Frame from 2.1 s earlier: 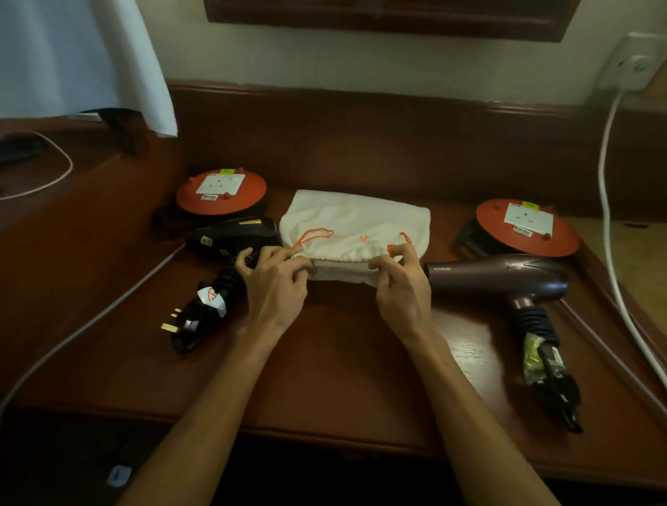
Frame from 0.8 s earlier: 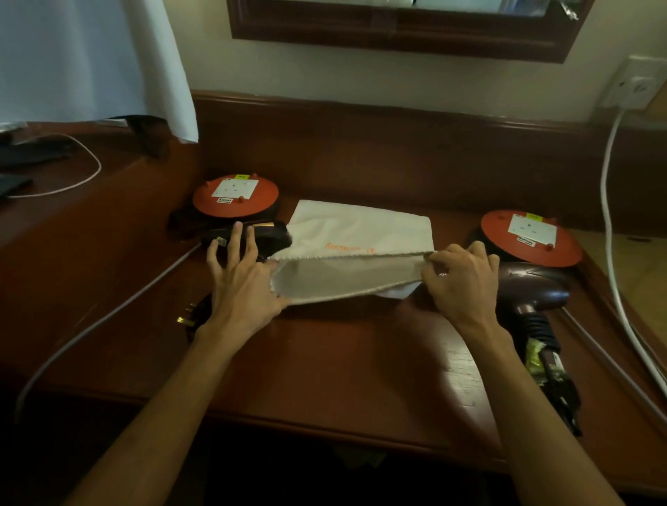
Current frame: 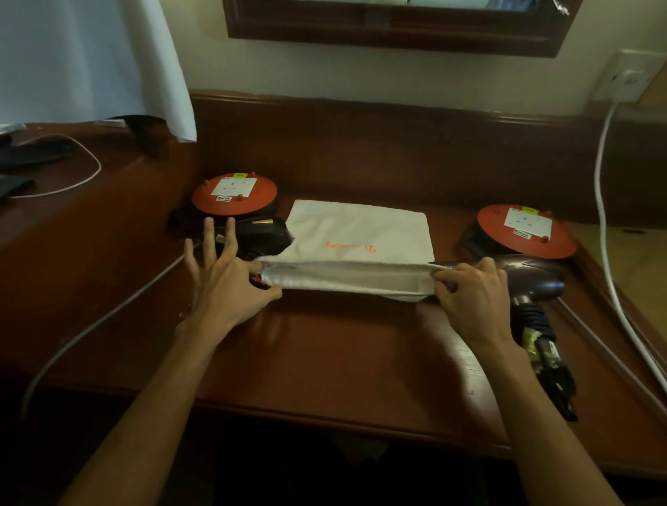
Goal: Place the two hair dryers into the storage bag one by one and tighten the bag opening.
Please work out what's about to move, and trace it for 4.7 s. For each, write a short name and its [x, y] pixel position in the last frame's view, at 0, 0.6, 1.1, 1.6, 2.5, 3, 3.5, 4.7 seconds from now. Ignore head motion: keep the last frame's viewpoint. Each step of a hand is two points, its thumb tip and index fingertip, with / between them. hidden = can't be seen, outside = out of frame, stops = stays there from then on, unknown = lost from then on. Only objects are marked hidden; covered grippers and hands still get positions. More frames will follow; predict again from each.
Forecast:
white drawstring storage bag: [354, 248] [356, 259] [362, 246] [364, 244] [368, 241] [374, 245] [397, 273] [405, 257]
purple-brown hair dryer: [526, 292] [526, 292] [526, 292] [512, 281] [446, 304] [438, 287] hidden [439, 236]
left hand: [282, 285]/[264, 264] [347, 279]/[345, 255] [364, 270]/[348, 239] [414, 288]/[405, 271] [452, 247]/[447, 248] [475, 256]/[469, 257] [500, 232]/[490, 234] [480, 197]/[476, 200]
right hand: [439, 281]/[438, 274] [379, 252]/[386, 249] [382, 260]/[398, 236] [504, 253]/[530, 245] [477, 353]/[488, 281] [441, 327]/[468, 274] [435, 265]/[446, 243] [438, 258]/[451, 234]

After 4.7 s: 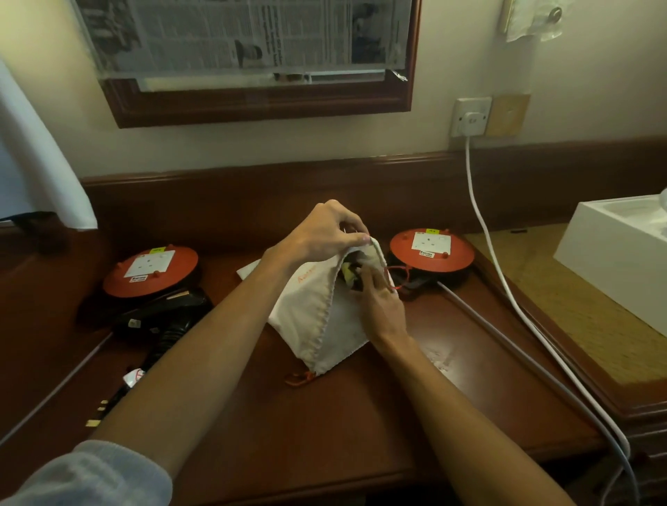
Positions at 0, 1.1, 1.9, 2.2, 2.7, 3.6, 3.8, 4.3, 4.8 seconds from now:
white drawstring storage bag: [318, 303] [332, 301] [326, 301] [328, 301] [328, 313] [332, 321] [331, 315] [334, 307] [324, 308]
left hand: [368, 237]/[367, 238] [317, 304]/[297, 282] [319, 306]/[301, 281] [320, 305]/[302, 281] [320, 323]/[302, 293] [318, 332]/[296, 299] [317, 328]/[297, 296] [286, 336]/[271, 310] [180, 367]/[140, 338]
right hand: [356, 294]/[363, 269] [368, 256]/[357, 249] [337, 281]/[341, 256] [349, 280]/[343, 255] [321, 267]/[323, 257] [330, 289]/[324, 258] [326, 284]/[323, 254] [290, 329]/[294, 308] [300, 342]/[299, 329]

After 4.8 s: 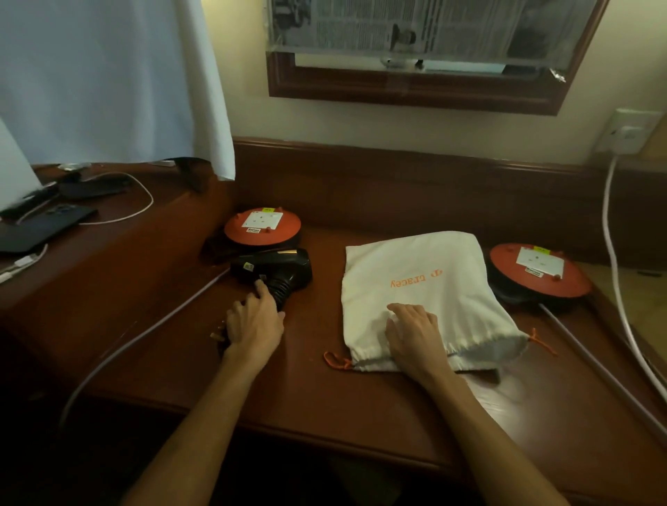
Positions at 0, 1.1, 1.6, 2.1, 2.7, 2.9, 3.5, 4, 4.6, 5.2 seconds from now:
white drawstring storage bag: [419, 296] [398, 303] [446, 285] [444, 284] [461, 294] [457, 291] [443, 289] [418, 287] stops
black hair dryer: [273, 286] [477, 291] [431, 328] [419, 340] [421, 285] [415, 303] [401, 318] hidden hidden hidden
left hand: [282, 312]/[256, 279] [400, 333]/[396, 336] [405, 266]/[405, 266] [400, 265]/[401, 263] [430, 259]/[431, 258] [421, 257]/[423, 254] [420, 290]/[416, 290] [397, 335]/[408, 307] [397, 329]/[393, 312] [396, 319]/[396, 289]
right hand: [390, 322]/[389, 310] [491, 308]/[487, 275] [449, 359]/[438, 315] [436, 388]/[432, 331] [398, 315]/[412, 290] [404, 340]/[412, 296] [386, 327]/[391, 304] [456, 335]/[470, 319] [428, 294]/[426, 283] [443, 283]/[448, 267]

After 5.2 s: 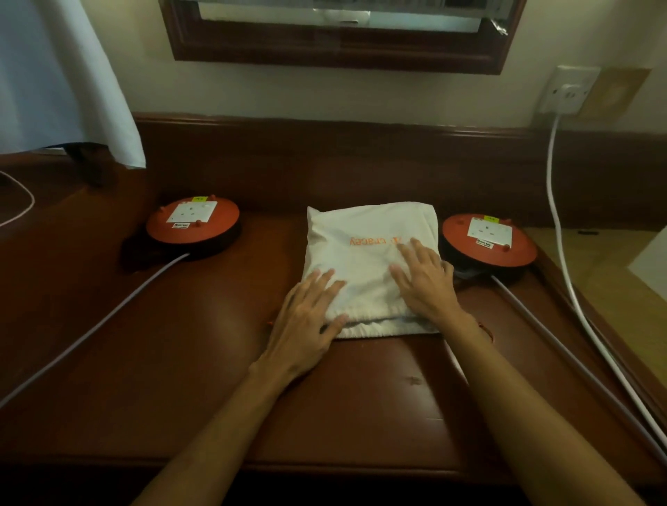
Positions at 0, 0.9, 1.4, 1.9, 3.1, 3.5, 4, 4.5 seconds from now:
white drawstring storage bag: [370, 268] [366, 282] [364, 283] [364, 283] [362, 279] [360, 279] [365, 275] [365, 275]
left hand: [346, 313]/[344, 280] [254, 338]/[250, 345] [219, 343]/[213, 346] [292, 343]/[284, 317] [296, 334]/[286, 313] [279, 337]/[270, 335] [268, 333]/[268, 322] [322, 332]/[308, 333]
right hand: [394, 267]/[399, 248] [462, 348]/[462, 358] [484, 360]/[491, 372] [429, 348]/[434, 350] [406, 346]/[409, 327] [437, 340]/[437, 351] [467, 344]/[472, 339] [397, 324]/[405, 337]

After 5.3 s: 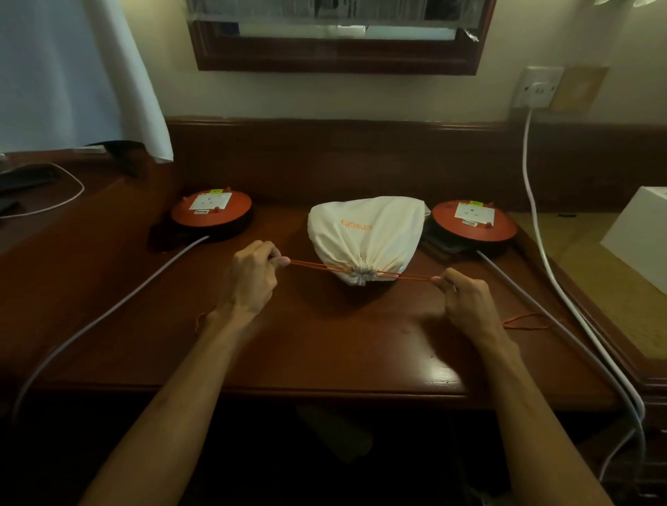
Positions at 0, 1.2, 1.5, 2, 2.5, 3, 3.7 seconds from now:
white drawstring storage bag: [365, 237] [362, 233] [362, 236] [352, 258] [354, 262] [354, 267] [349, 248]
left hand: [284, 260]/[279, 262] [333, 250]/[324, 251] [334, 253]/[325, 257] [289, 254]/[262, 263] [357, 178]/[345, 176] [341, 231]/[333, 216] [336, 232]/[323, 211]
right hand: [437, 281]/[441, 290] [387, 256]/[396, 267] [388, 257]/[392, 268] [452, 248]/[478, 262] [372, 190]/[382, 184] [373, 236]/[381, 213] [367, 236]/[379, 217]

